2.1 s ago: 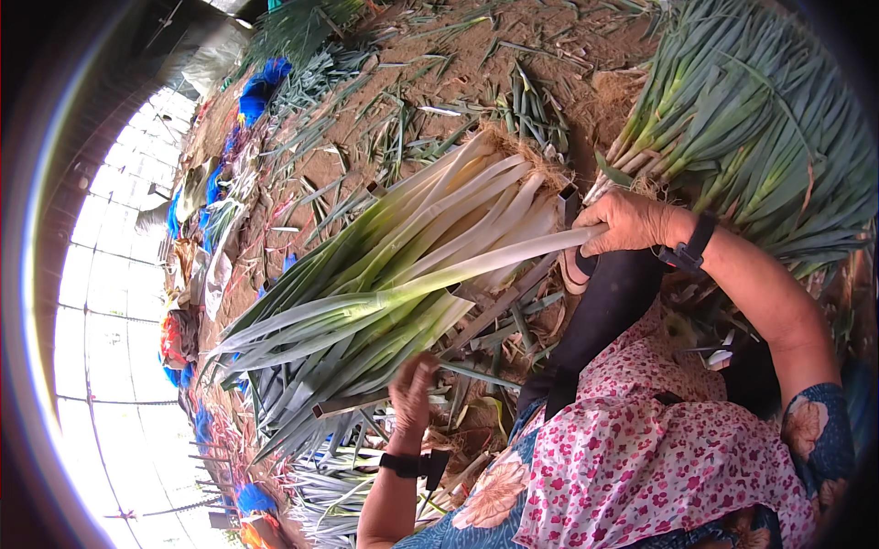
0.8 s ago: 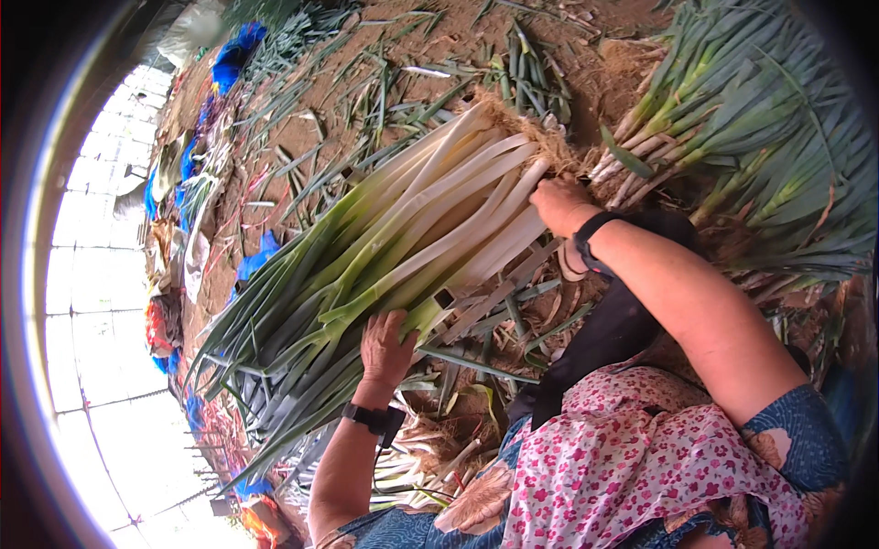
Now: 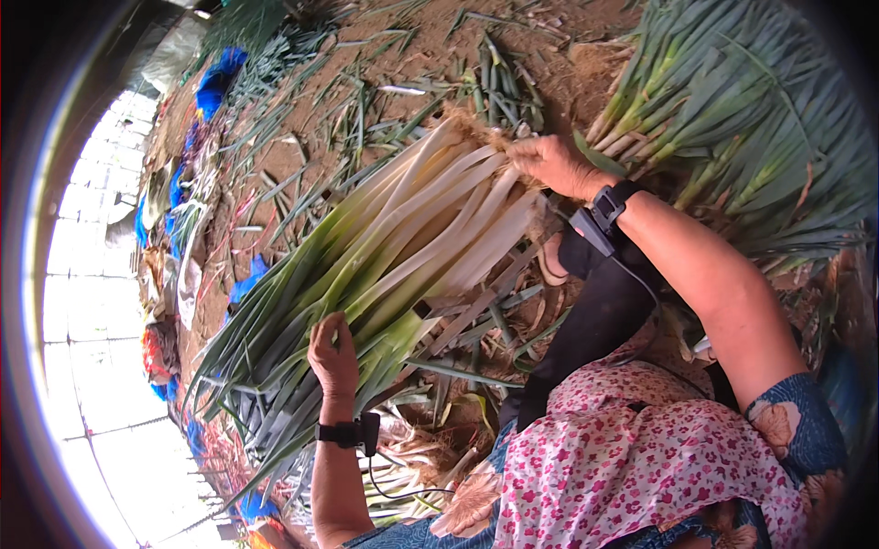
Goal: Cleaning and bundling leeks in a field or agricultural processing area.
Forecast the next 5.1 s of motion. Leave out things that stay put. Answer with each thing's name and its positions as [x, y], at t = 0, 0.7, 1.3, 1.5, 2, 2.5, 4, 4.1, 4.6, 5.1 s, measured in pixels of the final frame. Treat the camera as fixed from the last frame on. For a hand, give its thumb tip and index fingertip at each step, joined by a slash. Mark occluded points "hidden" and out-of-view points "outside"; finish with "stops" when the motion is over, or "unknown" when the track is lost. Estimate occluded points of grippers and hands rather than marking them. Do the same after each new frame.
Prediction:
thin unpeeled leek: hidden [730, 252] [730, 252] [739, 265] [783, 269] [772, 314] stops
thick leek with fanned green leaves: hidden hidden hidden hidden [788, 233] [788, 233] [873, 236] hidden [790, 202] [778, 164]
left hand: [340, 324]/[340, 316] [526, 169]/[519, 164] [727, 137]/[724, 140] [731, 125]/[732, 128] [721, 123]/[723, 128] [721, 124]/[722, 129] [726, 138]/[723, 141] [717, 140]/[713, 143] [794, 208]/[785, 185] [791, 181]/[775, 136]
right hand: [515, 162]/[511, 151] [723, 292]/[719, 289] [716, 245]/[715, 259] [710, 264]/[720, 262] [790, 264]/[789, 266] [746, 244]/[745, 254] unknown

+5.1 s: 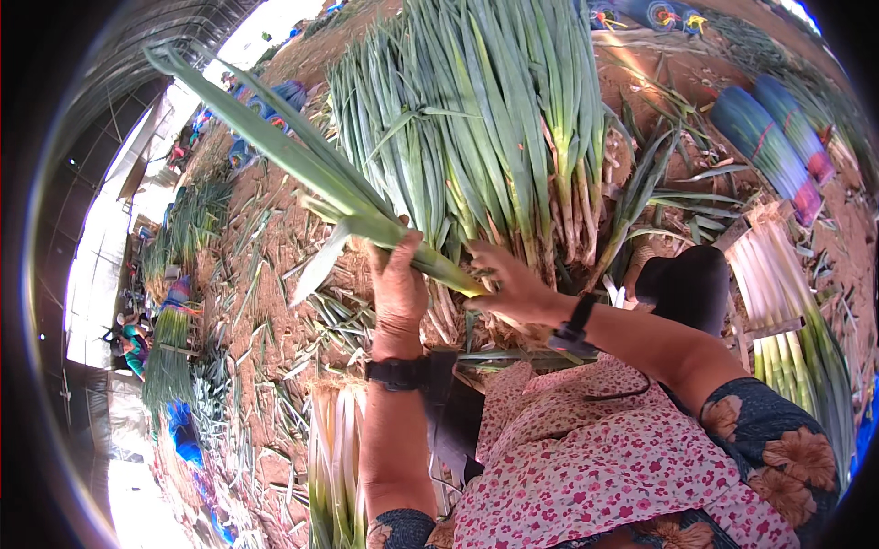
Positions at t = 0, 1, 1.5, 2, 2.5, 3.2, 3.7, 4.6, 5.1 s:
thick leek with fanned green leaves: [398, 239] [315, 274] [240, 289] [369, 269] [361, 279] [329, 299] [271, 338] [256, 305] [258, 305]
left hand: [409, 237]/[388, 216] [306, 271]/[311, 258] [214, 278]/[225, 262] [298, 271]/[330, 232] [344, 252]/[344, 243] [332, 280]/[336, 283] [265, 317]/[265, 322] [257, 268]/[203, 285] [259, 273]/[206, 281]
right hand: [476, 294]/[475, 254] [583, 350]/[576, 341] [576, 327]/[573, 316] [406, 295]/[404, 276] [425, 309]/[421, 299] [429, 326]/[432, 326] [610, 381]/[610, 378] [377, 347]/[382, 340] [391, 323]/[395, 326]

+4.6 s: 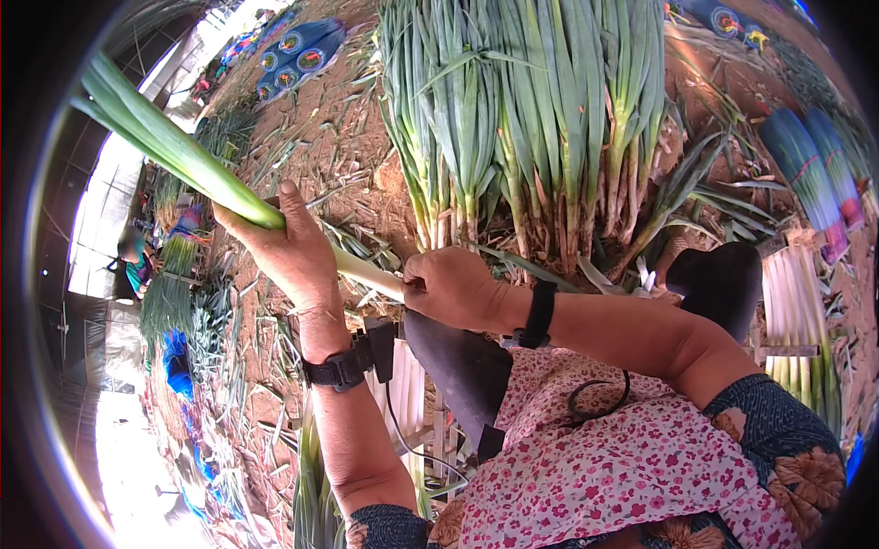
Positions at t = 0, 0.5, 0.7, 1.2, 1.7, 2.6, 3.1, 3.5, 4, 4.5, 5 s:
thick leek with fanned green leaves: [282, 224] [282, 226] [271, 235] [265, 217] [248, 257] [299, 276] [412, 253] [436, 245] [401, 243] [381, 253] [395, 249]
left hand: [288, 181]/[218, 198] [290, 187]/[223, 194] [277, 195]/[218, 195] [239, 206]/[240, 188] [241, 224]/[219, 224] [263, 272]/[280, 237] [367, 229]/[410, 203] [415, 224]/[430, 217] [373, 231]/[400, 206] [333, 246]/[387, 233] [378, 217]/[398, 226]
right hand: [411, 290]/[416, 283] [428, 266]/[431, 269] [534, 231]/[540, 238] [422, 311]/[427, 294] [584, 334]/[586, 323] [491, 348]/[475, 314] [419, 269]/[412, 230] [460, 268]/[461, 248] [537, 286]/[545, 276] [446, 279]/[442, 274] [491, 259]/[501, 262]

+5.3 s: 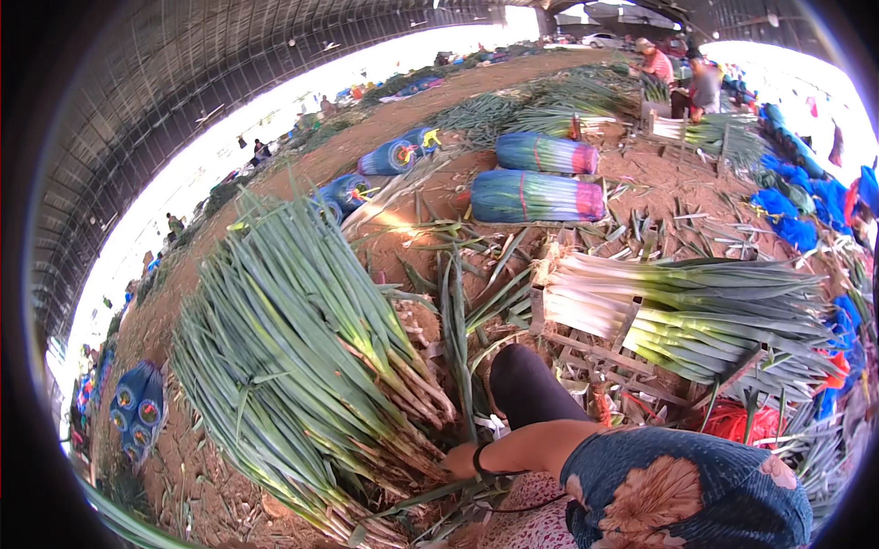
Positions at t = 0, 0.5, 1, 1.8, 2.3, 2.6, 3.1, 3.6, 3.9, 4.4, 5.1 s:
thick leek with fanned green leaves: [144, 533] [280, 529] [272, 534] [285, 541] [287, 544] [273, 544] outside [278, 545] [272, 538] [277, 540] outside
left hand: [223, 541]/[218, 514] [248, 532]/[253, 514] [275, 528]/[278, 525] [288, 534]/[279, 525] [284, 533]/[296, 532] [265, 535]/[280, 536] [256, 539]/[271, 540] [251, 528]/[272, 531] [249, 517]/[266, 524] [283, 548]/[292, 532] outside
right hand: [453, 481]/[451, 473] outside/[343, 541] outside/[338, 545] outside/[344, 548] [345, 544]/[339, 539] outside outside [337, 543]/[328, 537] outside outside/[332, 539] [356, 511]/[350, 512]

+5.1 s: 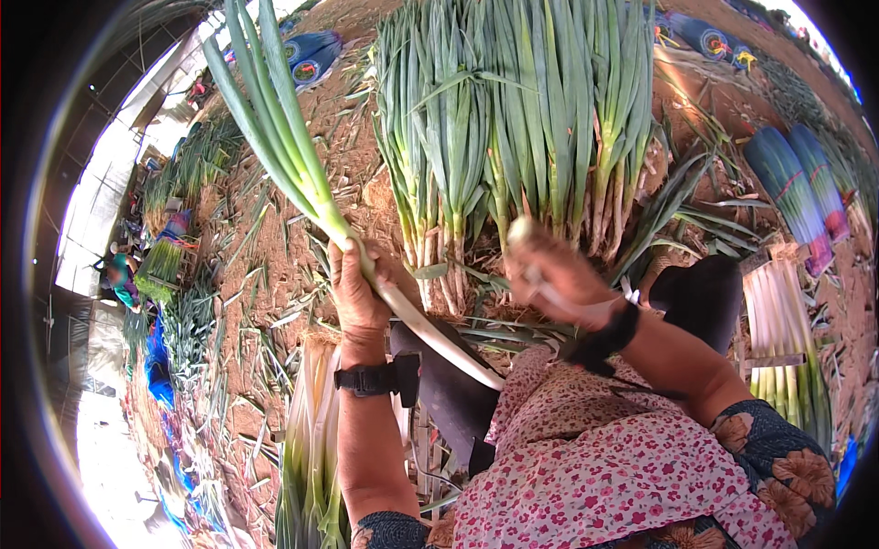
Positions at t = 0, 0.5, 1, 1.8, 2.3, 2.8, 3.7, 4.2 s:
thick leek with fanned green leaves: [341, 233] [364, 235] [351, 242] [297, 267] [300, 272] [262, 276] [260, 281] [247, 297]
left hand: [347, 245]/[348, 219] [361, 242]/[376, 215] [354, 243]/[358, 238] [298, 258]/[313, 243] [305, 256]/[307, 259] [260, 263]/[268, 263] [257, 267]/[269, 267] [232, 278]/[247, 278]
right hand: [532, 255]/[523, 249] [429, 308]/[435, 288] [442, 321]/[446, 314] [456, 357]/[459, 345] [454, 369]/[457, 359] [536, 312]/[533, 303] [456, 357]/[460, 350] [477, 352]/[475, 334]

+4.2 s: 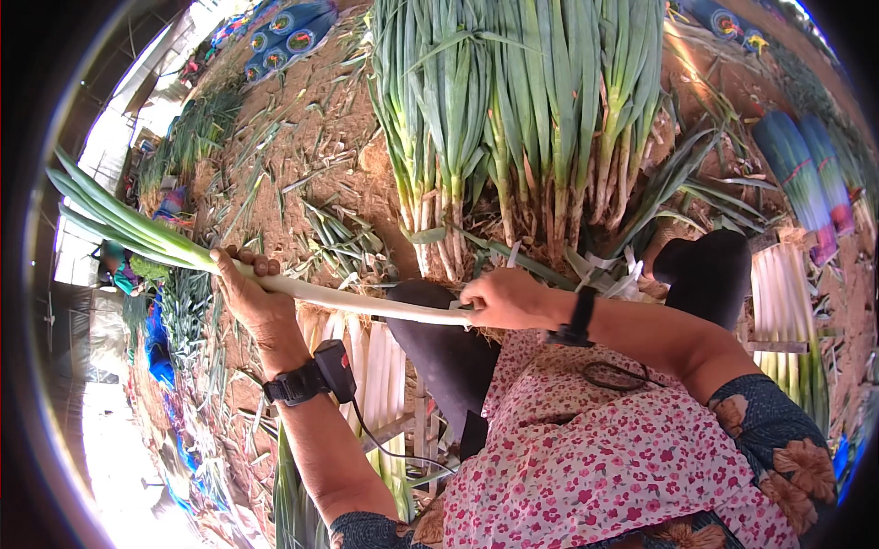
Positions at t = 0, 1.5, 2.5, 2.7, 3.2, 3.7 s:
thick leek with fanned green leaves: [231, 270] [183, 366] [234, 429] [243, 441] [259, 458] [282, 458]
left hand: [215, 251]/[231, 250] [157, 349]/[191, 356] [185, 476]/[185, 436] [186, 524]/[180, 481] [244, 525]/[246, 511] [314, 467]/[299, 460]
right hand: [474, 322]/[472, 302] [452, 328]/[460, 321] [390, 367]/[389, 355] [344, 348]/[335, 336] [284, 354]/[274, 353] [297, 351]/[284, 355]

